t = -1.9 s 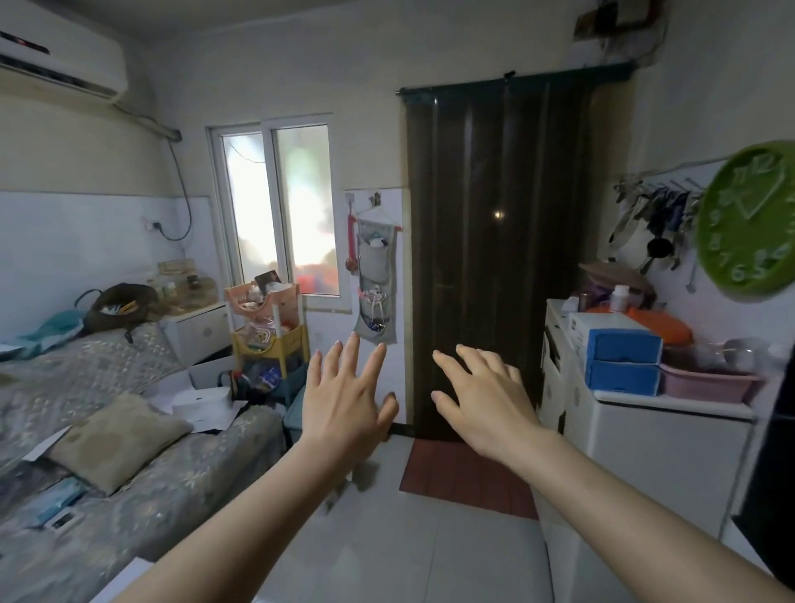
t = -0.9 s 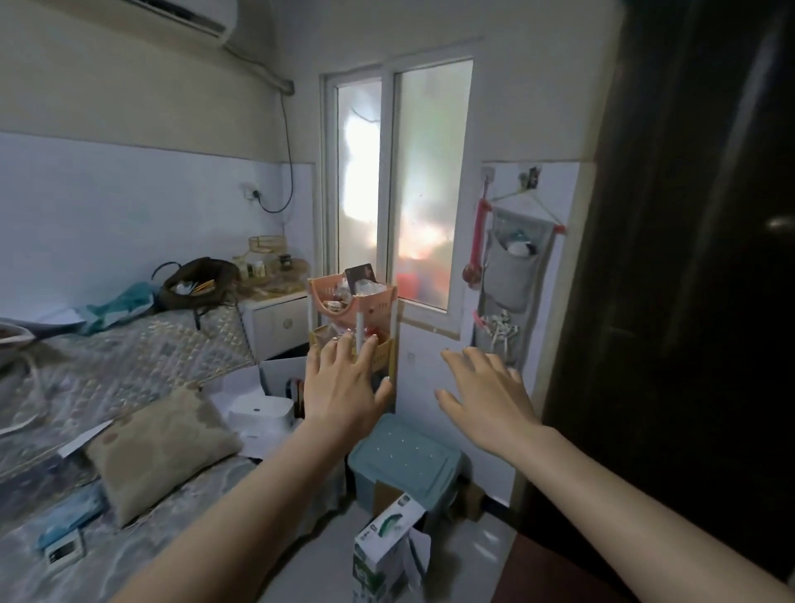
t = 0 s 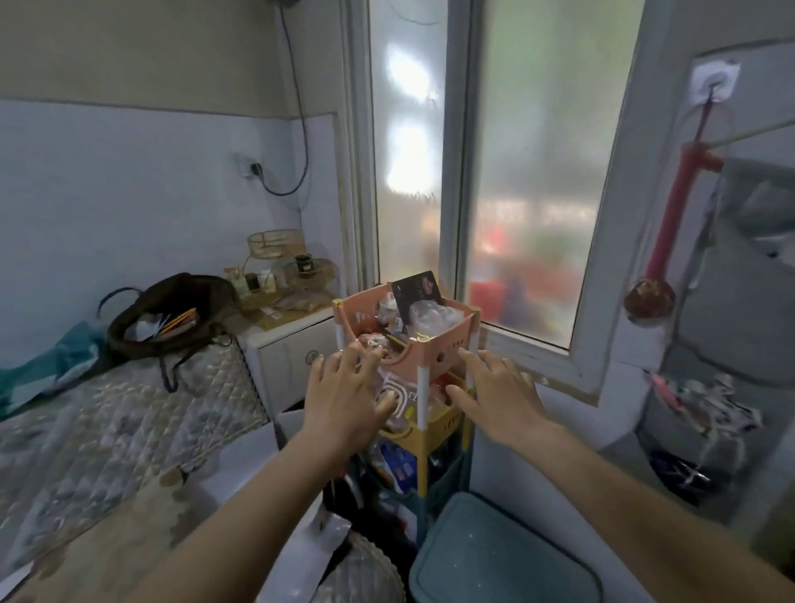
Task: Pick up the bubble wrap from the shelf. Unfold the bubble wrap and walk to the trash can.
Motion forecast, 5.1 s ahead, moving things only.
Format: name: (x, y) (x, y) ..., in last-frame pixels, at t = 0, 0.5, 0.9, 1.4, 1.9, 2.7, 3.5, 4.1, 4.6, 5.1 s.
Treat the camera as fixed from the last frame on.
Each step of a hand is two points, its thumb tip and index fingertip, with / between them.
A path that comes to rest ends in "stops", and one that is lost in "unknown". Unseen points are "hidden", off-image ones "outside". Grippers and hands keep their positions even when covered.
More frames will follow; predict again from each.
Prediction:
clear plastic wrap (bubble wrap): (434, 318) (434, 318) (434, 318) (427, 317) (421, 282) outside hidden hidden hidden hidden
left hand: (395, 386)/(379, 340) (406, 320)/(401, 291) (426, 315)/(424, 283) (426, 313)/(425, 302) (420, 269)/(421, 254) unknown
right hand: (448, 382)/(461, 344) (435, 327)/(451, 303) (429, 316)/(442, 289) (430, 308)/(435, 299) (431, 272)/(444, 269) unknown

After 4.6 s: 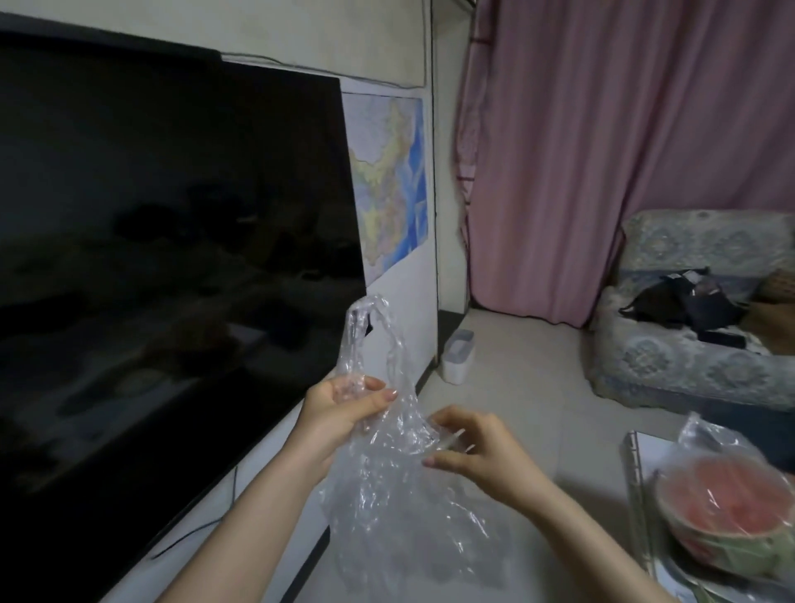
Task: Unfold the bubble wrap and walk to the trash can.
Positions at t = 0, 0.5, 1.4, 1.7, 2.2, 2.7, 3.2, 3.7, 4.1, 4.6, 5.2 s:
clear plastic wrap (bubble wrap): (397, 472) (473, 293) (523, 237) (521, 224) (509, 205) (488, 199) (470, 201) (469, 197) (472, 195) (475, 195) (469, 207)
left hand: (401, 399)/(384, 391) (449, 251)/(429, 243) (509, 223)/(503, 220) (521, 208)/(513, 195) (492, 194)/(488, 199) (482, 190)/(479, 189) (459, 194)/(459, 195) (459, 191)/(449, 190) (456, 187)/(456, 190) (463, 181)/(456, 182) (464, 212)/(452, 211)
right hand: (417, 464)/(422, 429) (492, 268)/(497, 275) (548, 203)/(557, 194) (520, 210)/(517, 196) (516, 185)/(521, 184) (480, 180)/(481, 181) (466, 183)/(466, 179) (459, 184)/(461, 184) (463, 186)/(467, 182) (461, 184)/(460, 184) (453, 190)/(452, 190)

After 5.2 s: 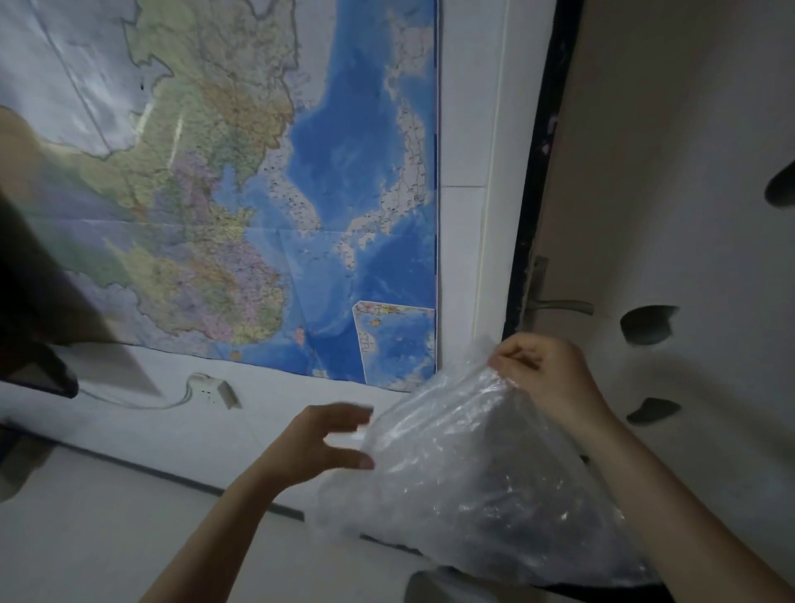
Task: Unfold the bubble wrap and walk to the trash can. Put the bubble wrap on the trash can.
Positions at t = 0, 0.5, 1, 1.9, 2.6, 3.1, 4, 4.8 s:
clear plastic wrap (bubble wrap): (478, 479) (436, 468) (400, 478) outside outside outside outside outside
left hand: (375, 463)/(378, 413) (420, 417)/(421, 424) (349, 435)/(352, 440) (370, 554)/(371, 551) outside/(409, 572) outside/(424, 588) outside outside/(400, 587)
right hand: (491, 361)/(488, 360) (451, 384)/(459, 344) (481, 463)/(524, 418) (470, 583)/(480, 575) outside/(495, 596) outside/(468, 599) outside outside

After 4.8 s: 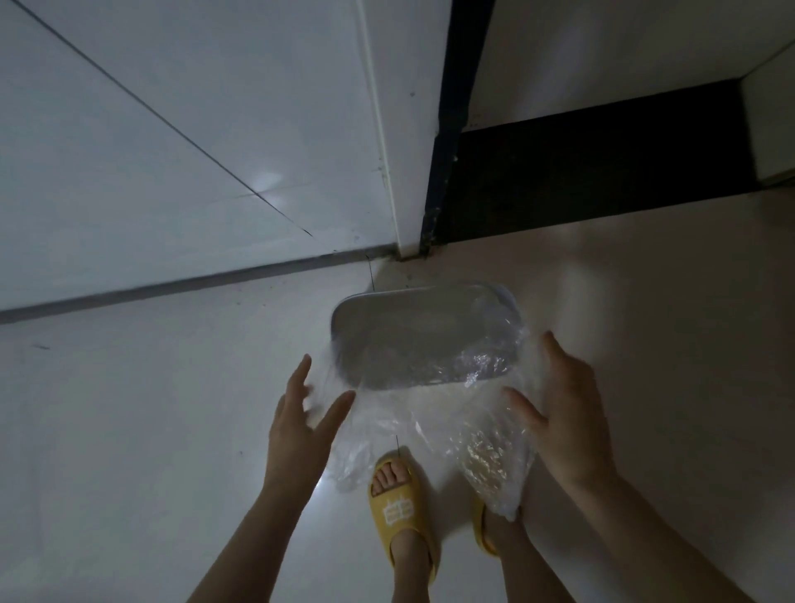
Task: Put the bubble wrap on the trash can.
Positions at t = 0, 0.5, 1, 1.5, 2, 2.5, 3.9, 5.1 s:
clear plastic wrap (bubble wrap): (429, 385) (432, 370) (417, 361) (415, 355) (408, 352) (410, 343) (412, 341) (437, 335)
left hand: (352, 396)/(308, 353) (362, 379)/(320, 344) (353, 368)/(308, 331) (354, 405)/(318, 373) (325, 380)/(299, 359) (381, 383)/(347, 317) (311, 338)/(314, 345) (434, 305)/(442, 262)
right hand: (501, 389)/(544, 334) (498, 359)/(536, 320) (475, 336)/(498, 295) (487, 379)/(507, 337) (463, 344)/(477, 304) (392, 365)/(379, 312) (401, 285)/(411, 278) (517, 283)/(520, 283)

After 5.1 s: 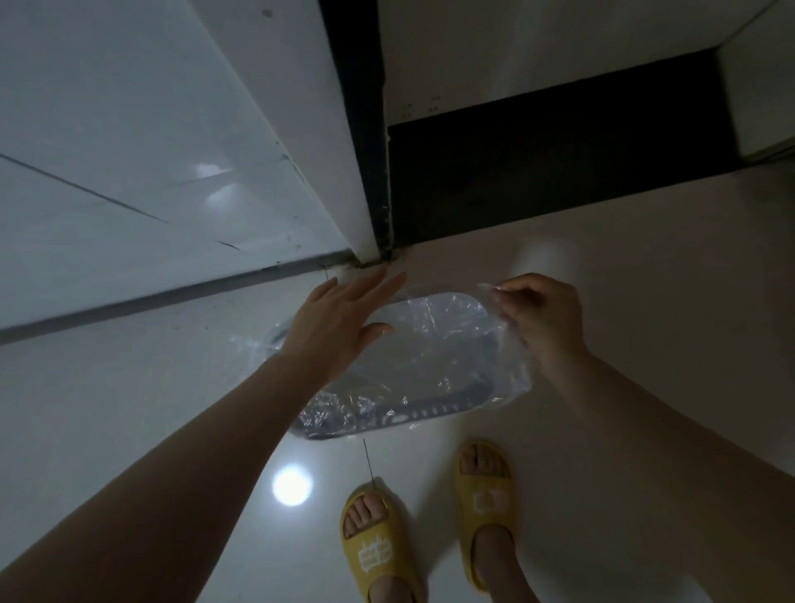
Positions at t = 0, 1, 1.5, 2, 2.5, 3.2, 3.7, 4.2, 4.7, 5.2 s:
clear plastic wrap (bubble wrap): (397, 361) (389, 371) (378, 367) (371, 385) (375, 372) (356, 377) (364, 379) (374, 377) (384, 372) (381, 378)
left hand: (392, 324)/(398, 271) (428, 444)/(427, 419) (389, 490)/(391, 460) (267, 447)/(234, 422) (252, 431)/(251, 437) (231, 436)/(189, 413) (328, 454)/(304, 318) (316, 456)/(274, 317) (315, 449)/(265, 326) (299, 469)/(230, 341)
right hand: (489, 291)/(492, 291) (499, 377)/(512, 387) (478, 411)/(498, 415) (428, 442)/(444, 393) (360, 443)/(369, 416) (369, 464)/(367, 374) (458, 440)/(400, 304) (469, 437)/(417, 293) (471, 428)/(471, 285) (497, 426)/(497, 286)

